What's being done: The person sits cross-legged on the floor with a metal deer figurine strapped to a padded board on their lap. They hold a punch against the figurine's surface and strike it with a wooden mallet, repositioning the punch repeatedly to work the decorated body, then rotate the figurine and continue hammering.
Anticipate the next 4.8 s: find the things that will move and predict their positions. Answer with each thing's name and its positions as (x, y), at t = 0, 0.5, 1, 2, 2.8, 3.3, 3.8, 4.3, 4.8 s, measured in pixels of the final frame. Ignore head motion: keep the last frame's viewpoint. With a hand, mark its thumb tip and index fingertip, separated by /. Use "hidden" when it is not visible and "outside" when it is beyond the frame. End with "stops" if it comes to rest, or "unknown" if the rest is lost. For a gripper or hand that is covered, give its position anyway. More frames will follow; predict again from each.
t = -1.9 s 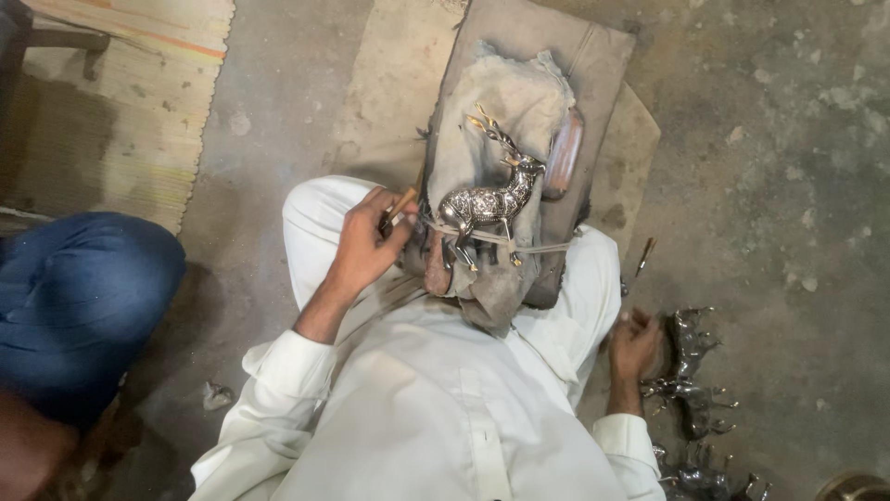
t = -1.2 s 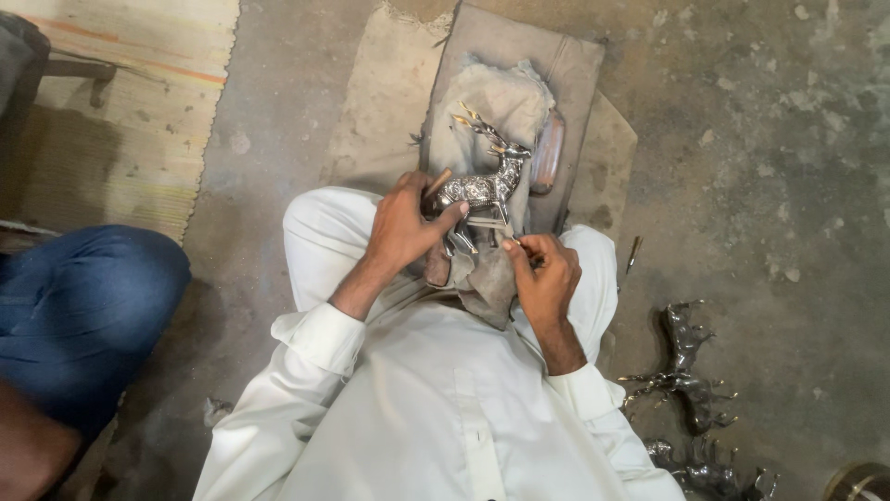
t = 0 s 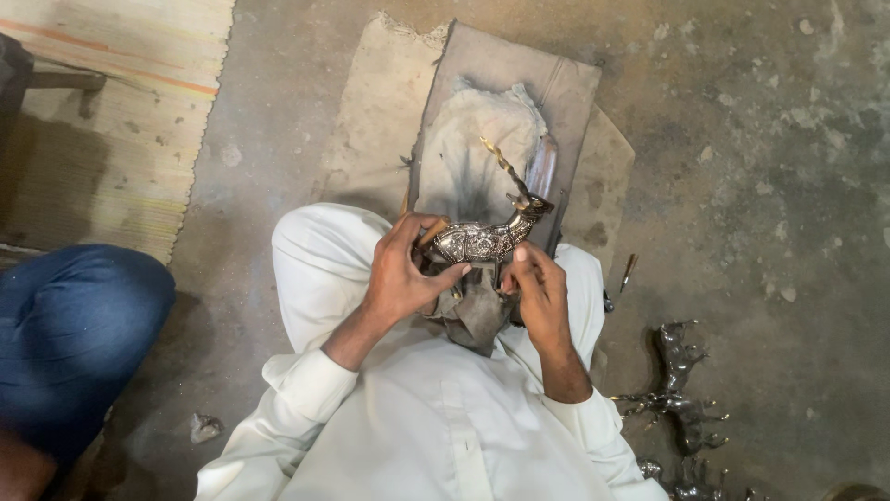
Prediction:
metal deer figurine with gold-tipped antlers: (480, 242) (504, 250) (532, 263) (482, 229) (489, 231) (485, 224) (486, 220) (487, 212) (490, 209)
thin punch with brown handle: (430, 234) (461, 283) (436, 302) (423, 240) (415, 250) (426, 233) (430, 263) (420, 265) (431, 275)
thin grey strap: (473, 254) (473, 254) (473, 254) (473, 254) (462, 278) (462, 248) (464, 246) (461, 239) (469, 238)
left hand: (463, 266)/(439, 222) (465, 281)/(467, 254) (460, 278)/(446, 260) (434, 255)/(425, 234) (439, 277)/(419, 234) (443, 249)/(429, 240) (422, 262)/(433, 243) (426, 266)/(433, 241) (428, 276)/(427, 254)
right hand: (519, 248)/(504, 254) (537, 248)/(531, 206) (563, 248)/(529, 220) (492, 276)/(519, 227) (483, 300)/(531, 232) (471, 285)/(517, 224) (461, 292)/(516, 219) (465, 281)/(483, 242) (472, 278)/(488, 238)

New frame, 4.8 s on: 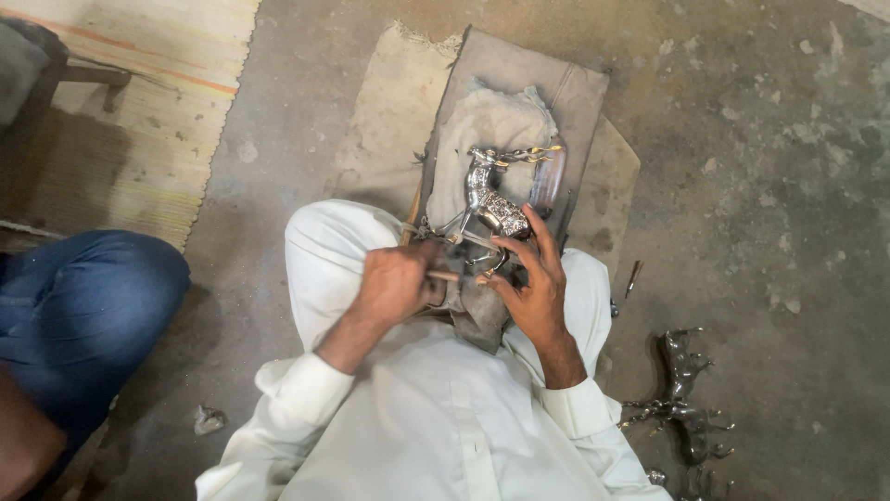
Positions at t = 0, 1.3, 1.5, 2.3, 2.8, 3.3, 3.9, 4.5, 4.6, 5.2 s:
thin punch with brown handle: (438, 276) (401, 211) (412, 233) (408, 213) (380, 214) (387, 204) (396, 207) (428, 196) (429, 197) (450, 197)
dark wooden mallet stick: hidden hidden hidden hidden hidden hidden (601, 351) (576, 298) (583, 301) (601, 318)
thin grey strap: (477, 239) (491, 251) (503, 253) stops
left hand: (435, 276)/(435, 255) (405, 223)/(410, 203) (426, 241)/(428, 219) (435, 216)/(427, 201) (381, 201)/(379, 196) (403, 225)/(394, 192) (410, 229)/(407, 199) (445, 234)/(441, 202) (445, 234)/(442, 203) (462, 232)/(462, 202)
right hand: (479, 279)/(496, 239) (551, 270)/(566, 247) (561, 291)/(586, 268) (474, 289)/(481, 266) (614, 278)/(623, 269) (568, 347)/(580, 331) (592, 338)/(590, 336) (554, 306)/(568, 312) (558, 305)/(567, 314) (578, 304)/(580, 323)

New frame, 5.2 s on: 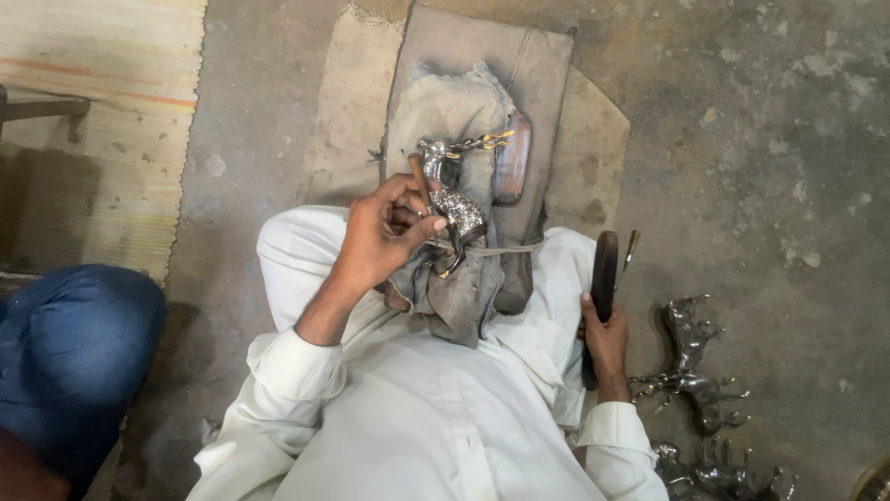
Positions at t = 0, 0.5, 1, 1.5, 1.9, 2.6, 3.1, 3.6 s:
thin punch with brown handle: (423, 188) (372, 197) (415, 186) (515, 185) (519, 194) stops
dark wooden mallet stick: (602, 292) (587, 384) (611, 326) (603, 271) (636, 209) (638, 205) (647, 201) (665, 188)
left hand: (440, 224)/(436, 192) (395, 224)/(387, 196) (432, 223)/(427, 191) (510, 213)/(507, 185) (506, 218)/(507, 192) (500, 221)/(508, 191) (503, 220)/(502, 196) (503, 221)/(501, 199)
right hand: (578, 280)/(582, 299) (591, 310)/(581, 316) (597, 300)/(596, 302) (581, 283)/(581, 263) (611, 230)/(629, 198) (647, 224)/(654, 195) (655, 213)/(659, 188) (660, 204)/(678, 185)

